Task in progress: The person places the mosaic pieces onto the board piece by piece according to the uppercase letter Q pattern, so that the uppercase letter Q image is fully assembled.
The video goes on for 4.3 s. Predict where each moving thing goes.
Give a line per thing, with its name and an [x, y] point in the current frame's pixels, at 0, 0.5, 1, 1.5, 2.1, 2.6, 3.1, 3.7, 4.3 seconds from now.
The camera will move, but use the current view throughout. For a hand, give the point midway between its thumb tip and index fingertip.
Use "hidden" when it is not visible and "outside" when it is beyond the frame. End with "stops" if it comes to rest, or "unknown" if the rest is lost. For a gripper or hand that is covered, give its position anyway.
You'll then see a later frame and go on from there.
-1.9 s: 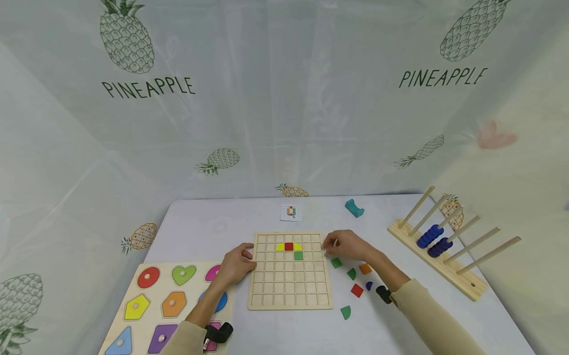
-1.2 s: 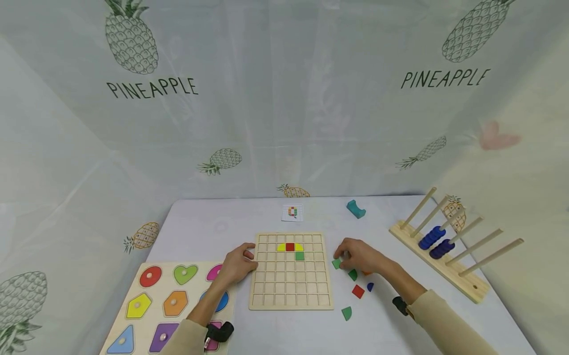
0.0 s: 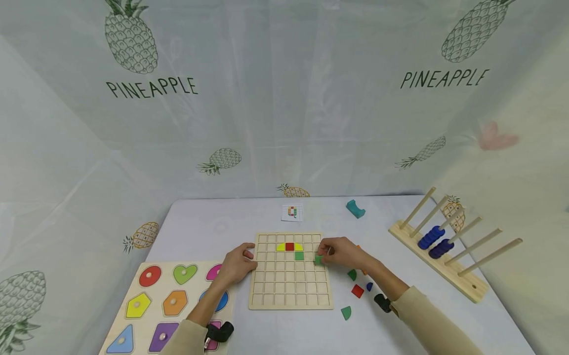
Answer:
green square mosaic tile: [318, 260] [303, 262] [300, 266] stops
right hand: [322, 262] [306, 263] [302, 267] [302, 267] [302, 269] [309, 267] [341, 256] [358, 251] [361, 252]

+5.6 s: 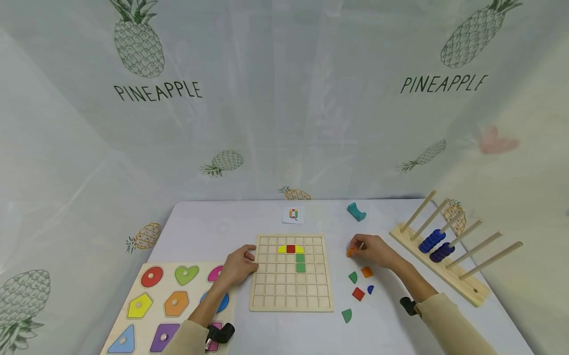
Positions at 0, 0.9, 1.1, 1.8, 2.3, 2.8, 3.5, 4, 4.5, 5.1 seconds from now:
orange square mosaic tile: [353, 251] [313, 246] [303, 245] [283, 256] stops
right hand: [355, 255] [313, 247] [303, 245] [283, 255] [280, 259] [281, 258] [281, 259] [282, 257] stops

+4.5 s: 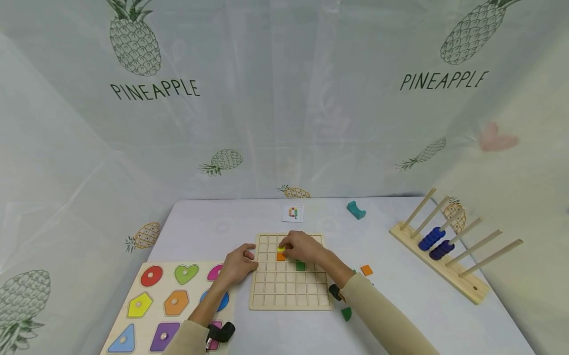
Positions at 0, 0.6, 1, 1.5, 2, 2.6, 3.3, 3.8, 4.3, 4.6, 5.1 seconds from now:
orange square mosaic tile: [366, 270] [366, 270] [366, 270] [366, 270] [366, 270] [365, 268] [364, 268] [359, 264] [348, 263] [340, 260] [321, 261]
right hand: [281, 254] [281, 253] [296, 251] [335, 250] [365, 264] [368, 272] [368, 272] [361, 266] [350, 262] [341, 259] [320, 260]

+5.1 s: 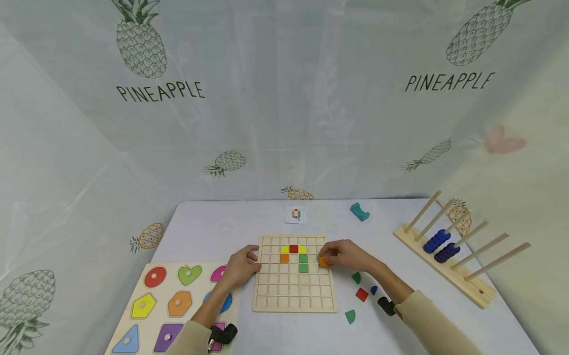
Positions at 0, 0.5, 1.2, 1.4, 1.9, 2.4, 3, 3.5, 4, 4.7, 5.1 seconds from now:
orange square mosaic tile: [325, 262] [302, 263] [286, 266] stops
right hand: [324, 262] [302, 263] [285, 267] [283, 267] [282, 270] [282, 270] [283, 271] [286, 268] [306, 258] [349, 262] [359, 277]

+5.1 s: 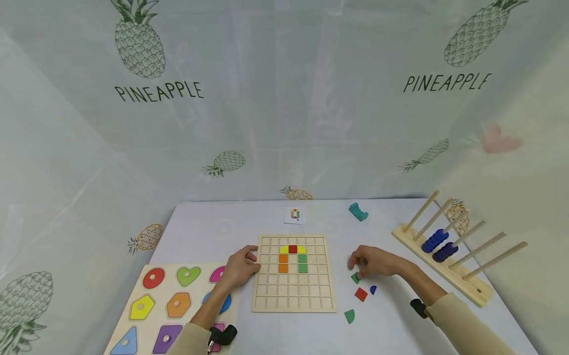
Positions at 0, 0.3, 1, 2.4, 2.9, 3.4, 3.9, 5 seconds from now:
green quarter-circle mosaic tile: [356, 278] [355, 277] [354, 276] [353, 277] [342, 275] [325, 272] [312, 273] [286, 278]
right hand: [358, 277] [359, 280] [359, 281] [356, 282] [347, 279] [328, 278] [313, 278] [285, 283]

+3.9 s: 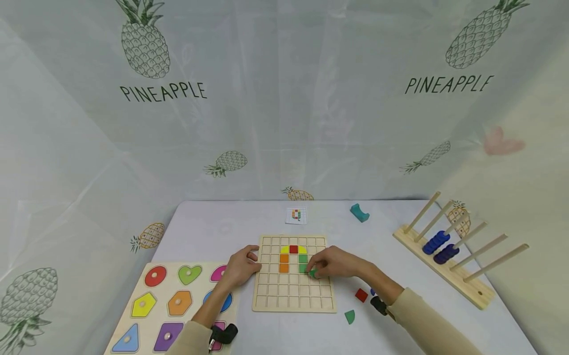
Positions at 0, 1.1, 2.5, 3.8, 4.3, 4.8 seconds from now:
green quarter-circle mosaic tile: [313, 273] [286, 278] stops
right hand: [313, 278] [286, 282] [282, 283] [301, 274] [337, 273] [359, 286]

